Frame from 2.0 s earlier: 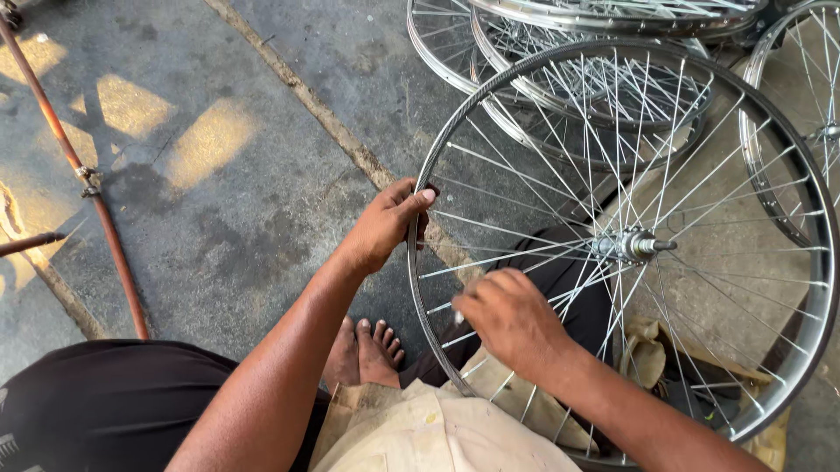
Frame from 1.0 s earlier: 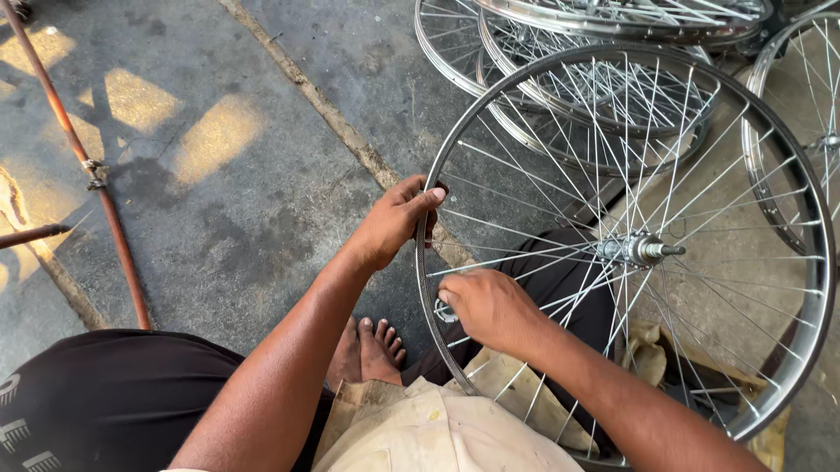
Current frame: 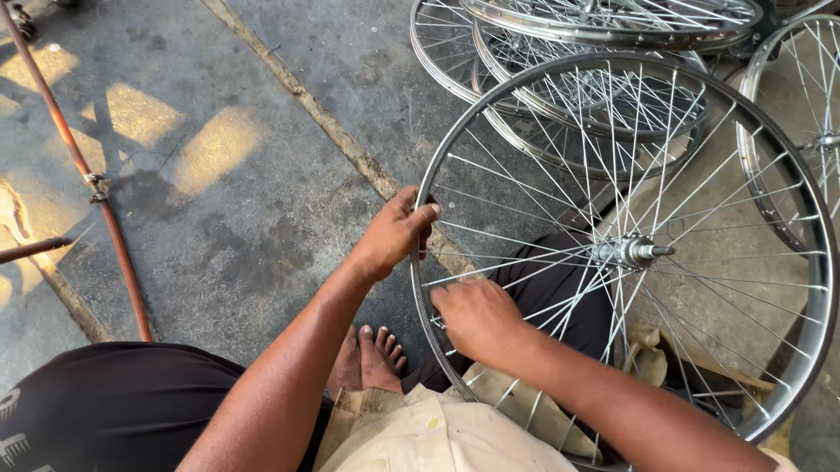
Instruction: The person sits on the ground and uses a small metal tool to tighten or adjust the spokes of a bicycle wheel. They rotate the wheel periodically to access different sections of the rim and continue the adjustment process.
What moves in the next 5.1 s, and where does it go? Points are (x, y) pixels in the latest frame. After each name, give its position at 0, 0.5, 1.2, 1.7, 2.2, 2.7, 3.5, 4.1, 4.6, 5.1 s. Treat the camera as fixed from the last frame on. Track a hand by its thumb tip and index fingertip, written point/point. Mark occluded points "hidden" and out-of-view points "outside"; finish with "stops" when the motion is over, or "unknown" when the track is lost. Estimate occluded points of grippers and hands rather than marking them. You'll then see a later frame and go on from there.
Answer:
small round metal spoke wrench: (438, 319) (438, 319) (438, 320) (443, 320) (448, 319) (454, 319) (463, 319) (460, 310) stops
left hand: (437, 206)/(433, 211) (440, 211)/(433, 208) (439, 208)/(433, 216) (443, 212)/(435, 221) (444, 196)/(437, 209) (452, 194)/(443, 207) (454, 186)/(452, 208) (448, 188)/(457, 188) (459, 193)/(460, 185) (459, 195)/(460, 183)
right hand: (444, 316)/(442, 300) (439, 317)/(439, 316) (448, 316)/(448, 309) (446, 335)/(444, 320) (477, 350)/(469, 335) (457, 317)/(452, 300) (470, 331)/(462, 294) (468, 308)/(457, 290) (466, 315)/(461, 288) (466, 313)/(465, 286)

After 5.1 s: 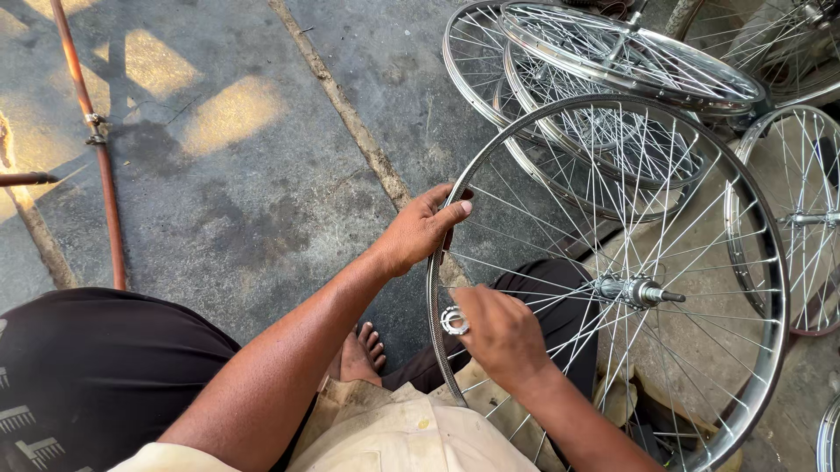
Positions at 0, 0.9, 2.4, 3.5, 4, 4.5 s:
small round metal spoke wrench: (454, 320) (451, 322) (443, 308) (428, 330) stops
left hand: (470, 206)/(469, 195) (466, 209)/(468, 198) (430, 242)/(421, 251) (435, 208)/(431, 223) stops
right hand: (455, 322)/(459, 296) (454, 336)/(453, 304) (444, 324)/(446, 307) (430, 352)/(437, 324) (432, 353)/(439, 326) (435, 354)/(443, 329)

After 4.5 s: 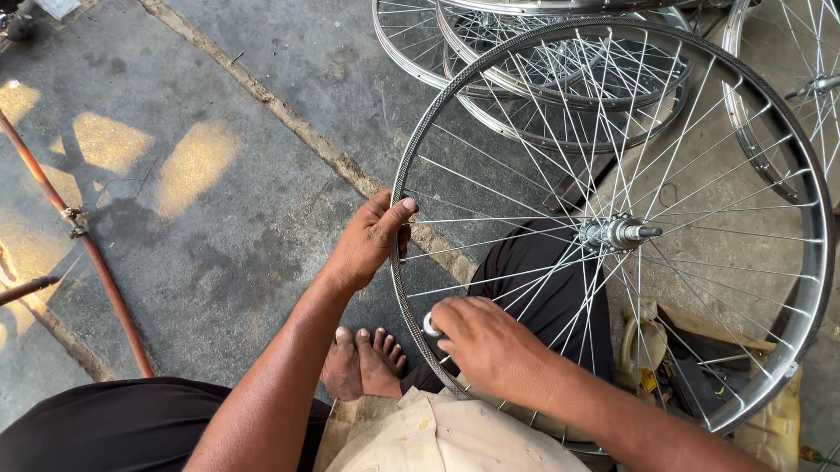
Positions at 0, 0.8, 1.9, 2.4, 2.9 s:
right hand: (442, 346)/(442, 321) (437, 325)/(435, 316) (437, 342)/(435, 322) (465, 345)/(460, 338) (437, 319)/(439, 311)

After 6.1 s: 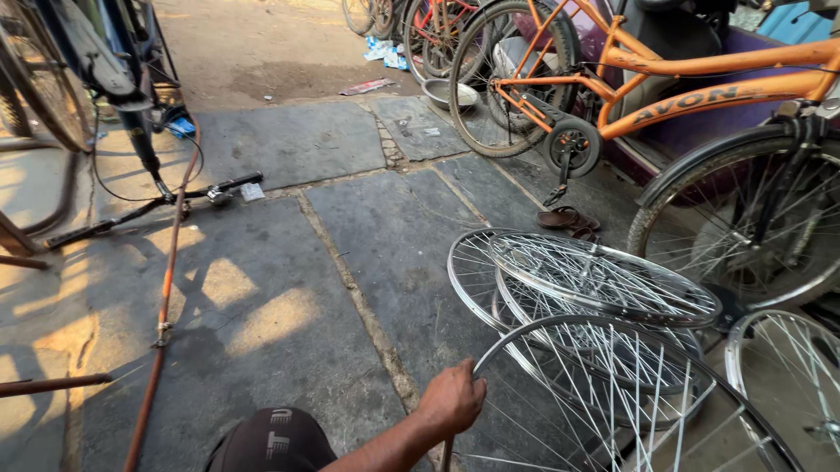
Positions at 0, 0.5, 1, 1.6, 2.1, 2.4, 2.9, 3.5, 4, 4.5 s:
steel spoked bicycle wheel: (623, 439) (603, 413) (602, 412) outside outside outside stops
left hand: (483, 379)/(470, 367) (497, 376)/(481, 366) (503, 381)/(484, 367) (481, 380)/(465, 356) (478, 376)/(464, 355) (478, 376)/(462, 354) (480, 377)/(466, 356) (484, 377)/(470, 359) (482, 378)/(468, 358) (475, 379)/(463, 362)

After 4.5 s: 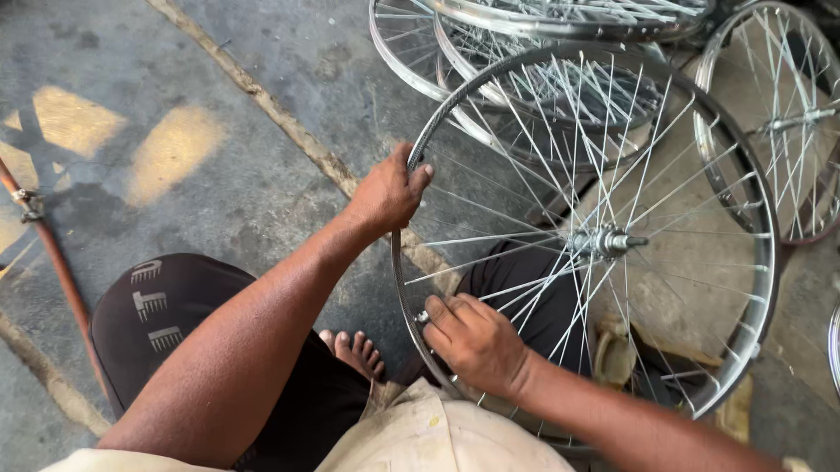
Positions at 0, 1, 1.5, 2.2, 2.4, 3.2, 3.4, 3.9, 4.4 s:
right hand: (437, 336)/(435, 323) (444, 330)/(446, 305) (447, 355)/(441, 341) (427, 314)/(425, 300) (435, 336)/(432, 312) (433, 335)/(430, 298) (430, 317)/(426, 307) (429, 321)/(423, 311) (438, 336)/(435, 321)

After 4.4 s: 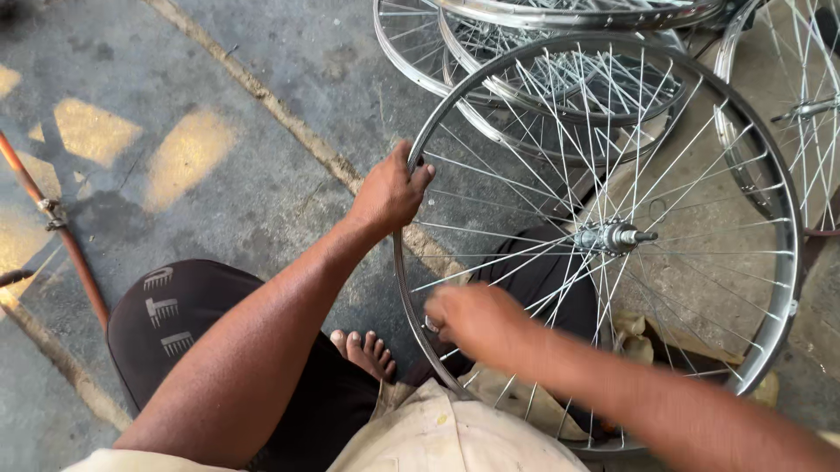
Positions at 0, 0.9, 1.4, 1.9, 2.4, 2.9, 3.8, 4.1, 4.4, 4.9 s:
small round metal spoke wrench: (432, 323) (434, 286) (443, 287) (442, 287) (450, 288) (448, 291) (436, 291) (436, 294) (435, 303) (435, 318)
left hand: (430, 168)/(410, 149) (446, 165)/(425, 154) (454, 160)/(433, 155) (454, 160)/(437, 158) (455, 161)/(438, 155) (453, 162)/(435, 154) (444, 166)/(430, 160) (441, 170)/(425, 166) (438, 165)/(419, 183) (429, 169)/(405, 171)
right hand: (447, 336)/(444, 321) (441, 292)/(439, 278) (450, 311)/(452, 280) (448, 306)/(451, 277) (448, 305)/(456, 273) (448, 303)/(451, 273) (443, 284)/(442, 269) (441, 311)/(439, 276) (452, 321)/(441, 312) (463, 344)/(458, 331)

